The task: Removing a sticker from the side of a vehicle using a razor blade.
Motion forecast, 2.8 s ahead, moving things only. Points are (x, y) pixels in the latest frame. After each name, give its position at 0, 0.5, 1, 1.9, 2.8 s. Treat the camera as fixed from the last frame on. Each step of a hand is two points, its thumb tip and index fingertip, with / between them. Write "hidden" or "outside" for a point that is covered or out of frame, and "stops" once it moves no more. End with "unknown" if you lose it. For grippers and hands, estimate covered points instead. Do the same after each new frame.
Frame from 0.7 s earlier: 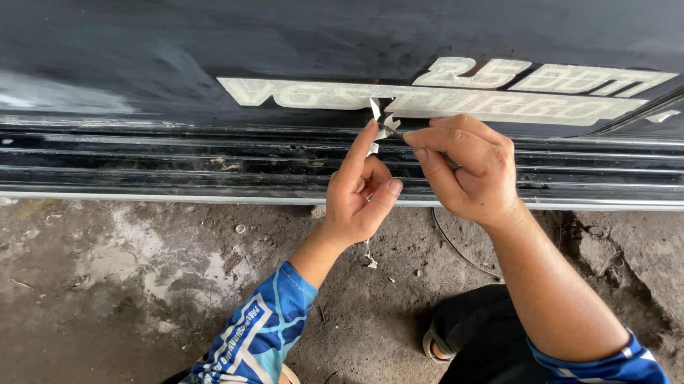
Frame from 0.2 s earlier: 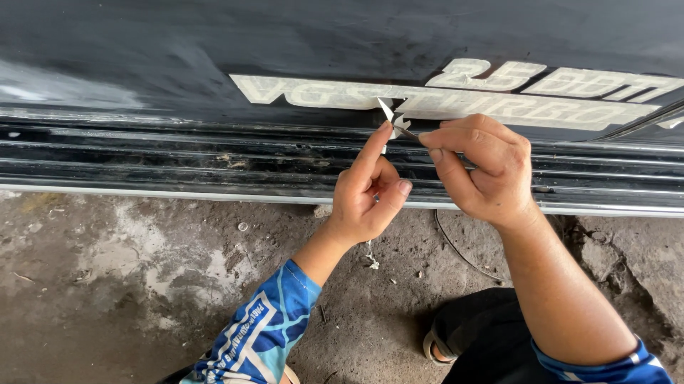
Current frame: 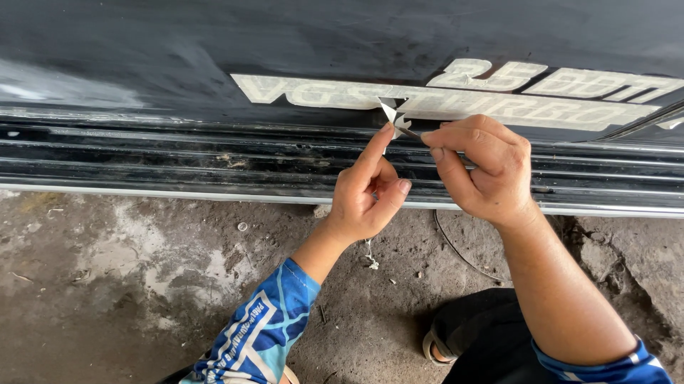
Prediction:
metal razor blade: (409, 132) (406, 160) (430, 133) (397, 122) (396, 113)
left hand: (405, 183)/(389, 126) (386, 180)/(375, 157) (395, 157)/(385, 139) (397, 145)/(390, 137) (414, 150)/(398, 112)
right hand: (440, 145)/(432, 137) (446, 157)/(429, 155) (463, 138)/(457, 135) (442, 125)/(412, 121) (423, 113)/(408, 110)

